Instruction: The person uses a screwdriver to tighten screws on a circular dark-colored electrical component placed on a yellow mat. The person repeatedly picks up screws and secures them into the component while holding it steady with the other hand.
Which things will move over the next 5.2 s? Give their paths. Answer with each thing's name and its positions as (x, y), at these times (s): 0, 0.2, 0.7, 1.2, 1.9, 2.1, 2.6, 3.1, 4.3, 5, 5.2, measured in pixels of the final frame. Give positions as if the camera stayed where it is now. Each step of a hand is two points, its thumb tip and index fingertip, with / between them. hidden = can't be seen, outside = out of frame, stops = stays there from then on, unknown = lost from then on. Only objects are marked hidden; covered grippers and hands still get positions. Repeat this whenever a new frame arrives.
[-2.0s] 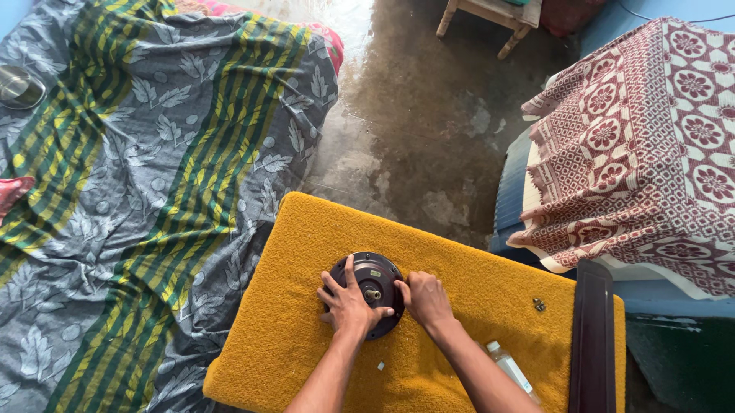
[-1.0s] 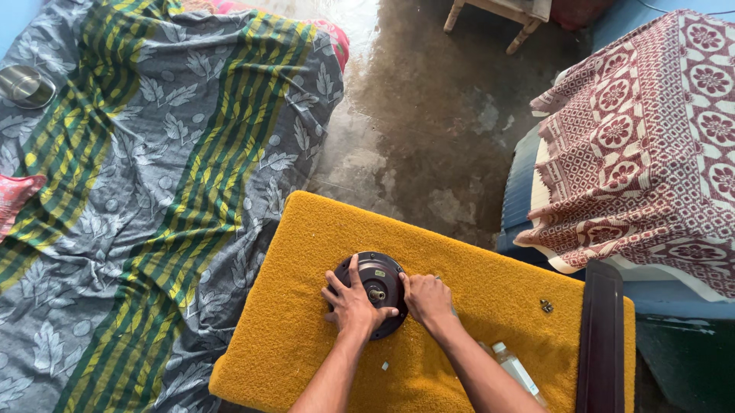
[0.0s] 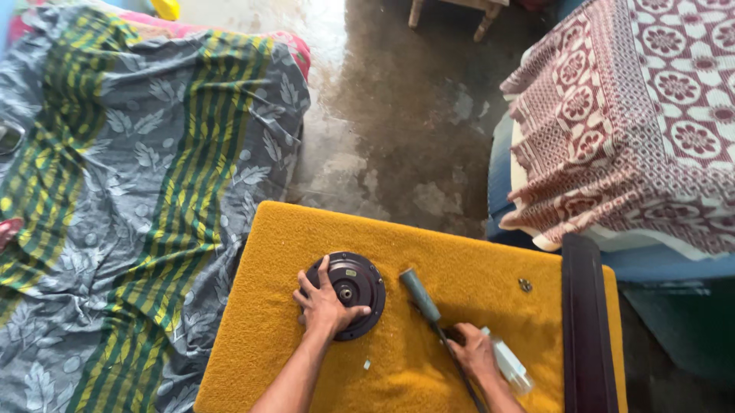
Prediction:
green-handled screwdriver: hidden hidden (484, 315) (400, 284) (394, 282) (397, 284) (396, 280) (399, 278) (398, 284) stops
right hand: (448, 339)/(457, 324) (439, 340)/(444, 326) (491, 324)/(502, 325) (405, 289)/(408, 278) (402, 278)/(397, 275) (396, 287)/(415, 296) (390, 277)/(408, 279) (394, 274)/(415, 281) (401, 287)/(403, 271) (396, 283)/(418, 282) (399, 283)/(404, 272)

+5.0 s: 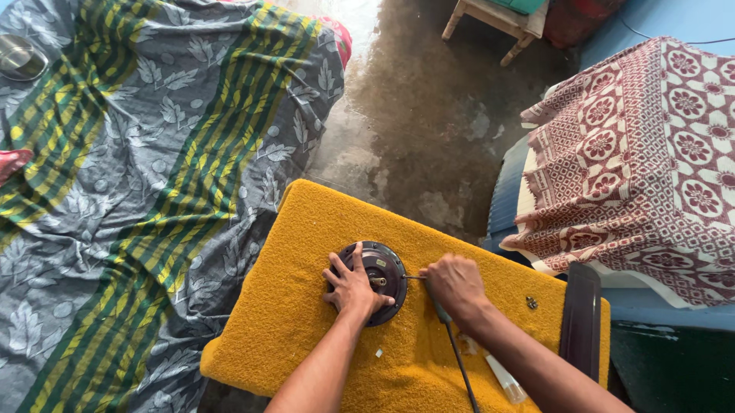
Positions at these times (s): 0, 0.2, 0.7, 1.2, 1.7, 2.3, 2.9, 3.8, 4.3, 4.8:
round dark fan motor housing: (367, 283) (369, 282) (367, 283) (368, 285) (370, 280) (373, 277) (370, 282) (377, 281) (380, 271) (379, 278)
green-handled screwdriver: (431, 278) (431, 281) (430, 277) (431, 278) (435, 282) (436, 278) (435, 287) (434, 322) (442, 325) (442, 325)
left hand: (392, 304)/(358, 243) (393, 304)/(357, 244) (393, 304)/(359, 243) (393, 304)/(359, 243) (394, 302)/(361, 241) (396, 301)/(364, 240) (394, 304)/(361, 241) (385, 295)/(344, 256) (389, 300)/(338, 268) (390, 300)/(351, 244)
right hand: (424, 279)/(445, 280) (429, 279)/(436, 269) (443, 270)/(438, 260) (436, 273)/(439, 270) (454, 292)/(435, 271) (450, 284)/(433, 267) (437, 291)/(429, 284) (438, 340)/(448, 320) (501, 315)/(501, 312) (533, 294)/(538, 295)

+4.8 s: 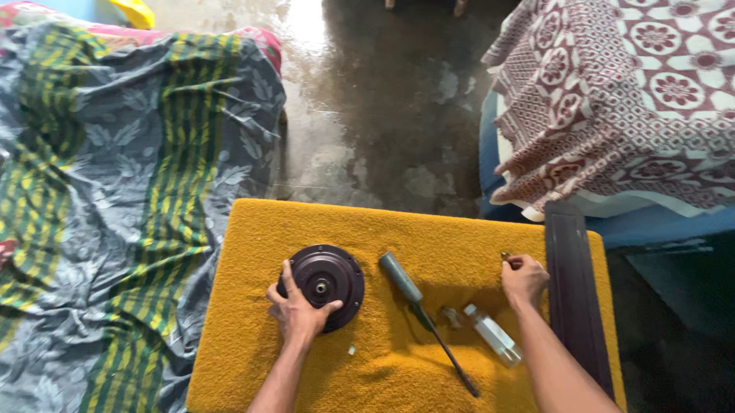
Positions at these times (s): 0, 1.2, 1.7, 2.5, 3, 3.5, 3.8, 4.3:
small metal screw: (505, 258) (481, 263) (347, 272) (348, 274) (352, 275) hidden hidden hidden
left hand: (338, 306)/(284, 262) (343, 312)/(299, 246) stops
right hand: (505, 259)/(512, 259) (485, 269)/(484, 263) (352, 275)/(348, 266) (349, 277)/(354, 272) (350, 276)/(363, 278) (349, 274)/(366, 276) (348, 272)/(369, 281) (347, 274)/(364, 276)

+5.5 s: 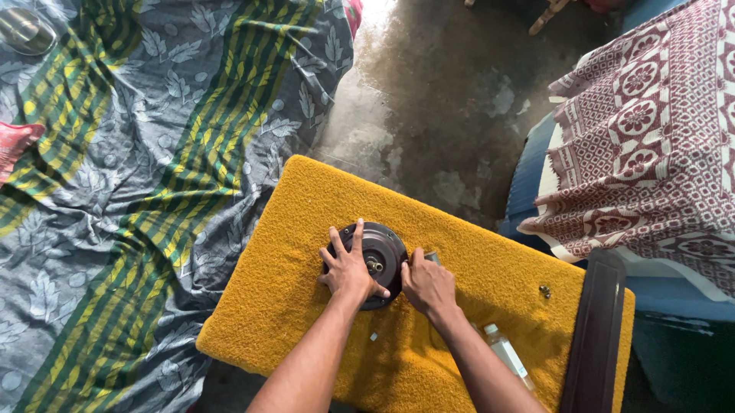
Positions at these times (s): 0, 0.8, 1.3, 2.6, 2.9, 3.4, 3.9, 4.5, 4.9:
green-handled screwdriver: (441, 318) (441, 318) (441, 318) (441, 318) (439, 317) (439, 299) (435, 269) (432, 268) (433, 274)
right hand: (404, 262)/(415, 264) (405, 256)/(412, 266) (406, 256)/(414, 261) (428, 324)/(433, 310) (445, 337)/(447, 322) (443, 313)/(449, 307) (437, 268)/(436, 263) (438, 271)/(432, 260) (431, 284)/(449, 272)

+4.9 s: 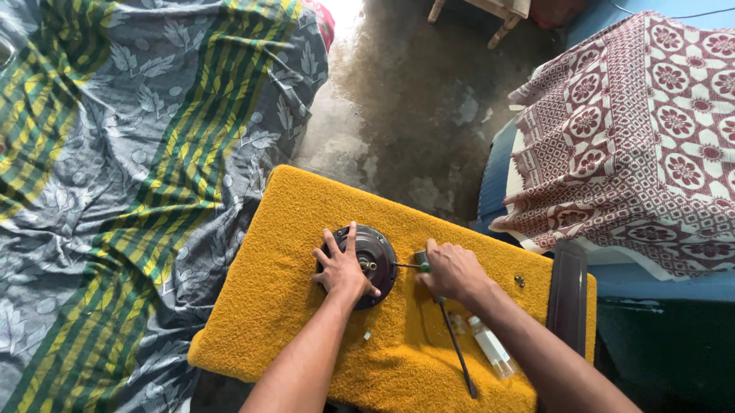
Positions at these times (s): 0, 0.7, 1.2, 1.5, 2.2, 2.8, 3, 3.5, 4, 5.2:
green-handled screwdriver: (423, 267) (421, 262) (423, 265) (422, 261) (420, 263) (454, 280) (451, 304) stops
small metal screw: hidden hidden hidden hidden hidden hidden (522, 277) (506, 266) (409, 256) (399, 263)
left hand: (377, 293)/(352, 220) (377, 293)/(353, 220) (379, 293)/(354, 220) (378, 292)/(353, 220) (377, 293)/(355, 221) (376, 295)/(353, 222) (380, 296)/(351, 224) (383, 279)/(335, 226) (381, 282)/(340, 228) (379, 282)/(343, 225)
right hand: (422, 277)/(438, 264) (419, 265)/(423, 266) (426, 267)/(431, 267) (428, 262)/(432, 259) (413, 260)/(422, 255) (473, 283)/(477, 275) (514, 280)/(524, 273) (511, 271)/(510, 265) (412, 261)/(413, 253) (398, 262)/(405, 269)

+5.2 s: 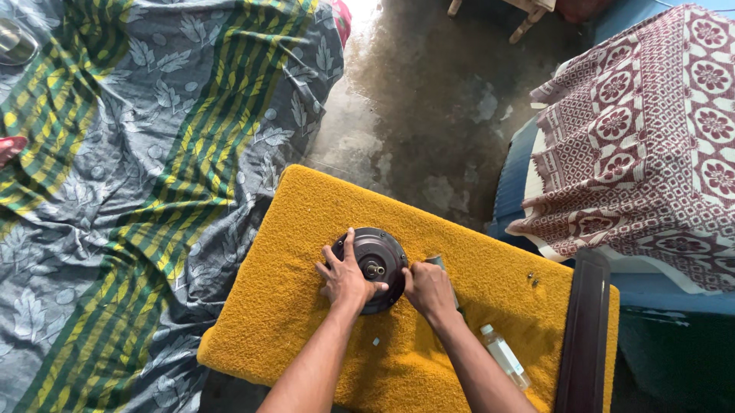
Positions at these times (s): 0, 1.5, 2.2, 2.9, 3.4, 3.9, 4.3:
green-handled screwdriver: (458, 310) (458, 310) (458, 310) (459, 315) (470, 306) (447, 286) (434, 279)
right hand: (405, 269)/(412, 277) (403, 272)/(413, 275) (405, 268)/(415, 278) (472, 309)/(473, 302) (466, 312)/(476, 307) (445, 299)/(453, 288) (439, 281)/(437, 280)

